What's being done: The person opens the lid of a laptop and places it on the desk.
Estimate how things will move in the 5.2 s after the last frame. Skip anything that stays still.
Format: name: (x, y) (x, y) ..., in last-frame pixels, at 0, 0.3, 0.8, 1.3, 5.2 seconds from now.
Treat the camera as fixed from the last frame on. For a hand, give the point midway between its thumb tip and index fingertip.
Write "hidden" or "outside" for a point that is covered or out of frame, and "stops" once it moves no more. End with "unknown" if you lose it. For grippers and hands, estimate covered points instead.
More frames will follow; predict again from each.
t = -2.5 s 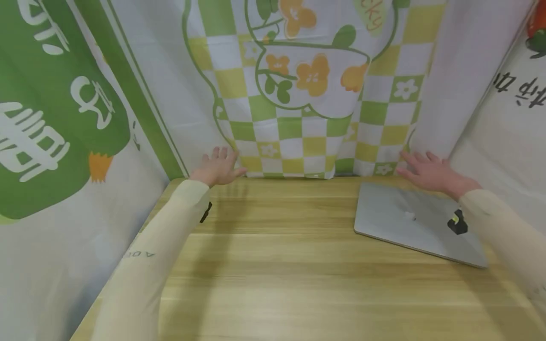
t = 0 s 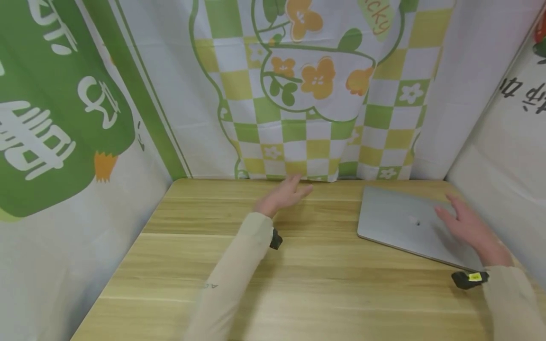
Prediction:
left hand: (299, 179) (306, 181) (319, 185) (331, 189) (354, 220)
right hand: (431, 198) (438, 202) (456, 213) (454, 214) unknown

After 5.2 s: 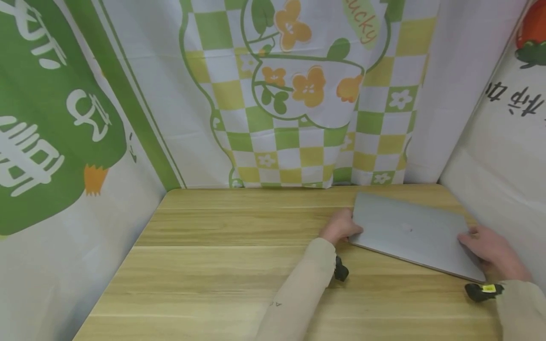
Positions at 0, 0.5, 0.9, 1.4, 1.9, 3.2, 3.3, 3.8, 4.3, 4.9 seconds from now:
silver laptop: (410, 233) (407, 233) (405, 233) (401, 234) (398, 234) (392, 234) (391, 234) (386, 234) (382, 233) (377, 235)
left hand: (349, 225) (345, 227) (343, 226) (340, 227) (336, 226) (330, 225) (329, 225) (326, 226) (324, 228) (319, 230)

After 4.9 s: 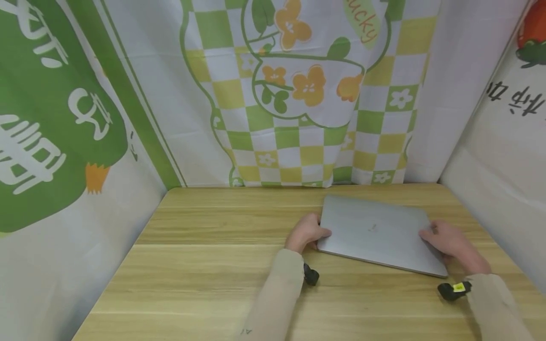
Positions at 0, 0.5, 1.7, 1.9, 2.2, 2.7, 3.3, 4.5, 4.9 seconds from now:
silver laptop: (376, 234) (375, 234) (362, 235) (360, 235) (357, 235) (351, 236) (345, 237) (325, 241) (318, 240)
left hand: (319, 229) (316, 230) (305, 233) (303, 232) (300, 233) (294, 234) (288, 235) (267, 239) (261, 241)
right hand: (416, 227) (414, 227) (401, 227) (399, 227) (396, 228) (391, 228) (384, 228) (363, 231) (356, 230)

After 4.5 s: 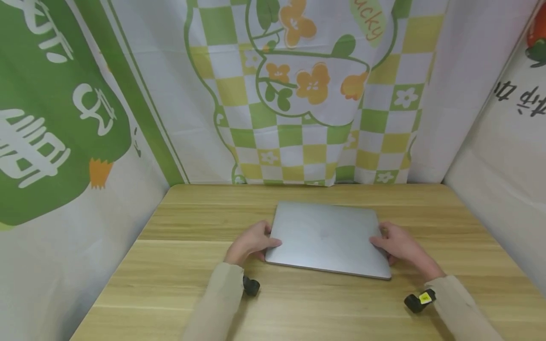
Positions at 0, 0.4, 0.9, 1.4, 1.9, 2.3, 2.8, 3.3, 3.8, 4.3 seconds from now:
silver laptop: (327, 240) (320, 239) (315, 241) (313, 243) (315, 248) stops
left hand: (269, 237) (262, 239) (257, 243) (254, 248) (257, 255) (257, 253) (260, 247) (261, 253) (256, 262) (253, 262)
right hand: (365, 231) (359, 230) (353, 230) (351, 232) (352, 238) (348, 244) (325, 248) (309, 259) (298, 272) (296, 274)

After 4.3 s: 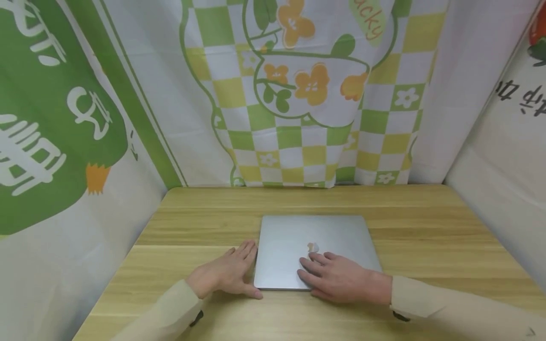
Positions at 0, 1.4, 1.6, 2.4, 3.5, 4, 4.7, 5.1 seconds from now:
right hand: (297, 279) (296, 276) (296, 276) (294, 277) (301, 270) (302, 261) (304, 243) (305, 234)

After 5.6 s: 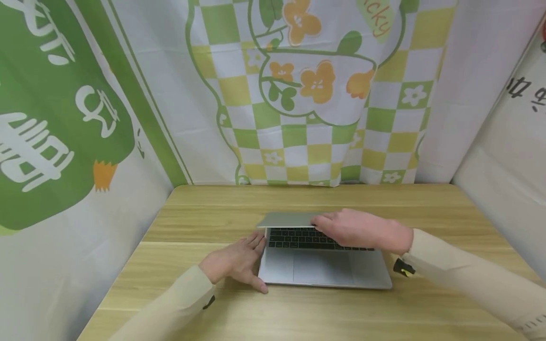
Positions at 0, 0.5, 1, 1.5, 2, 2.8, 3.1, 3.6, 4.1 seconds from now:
silver laptop: (322, 245) (322, 241) (323, 236) (322, 232) (323, 229) (322, 226) stops
right hand: (310, 225) (308, 203) (310, 191) (312, 180) (314, 174) (322, 165) (325, 163) (328, 159) (338, 156)

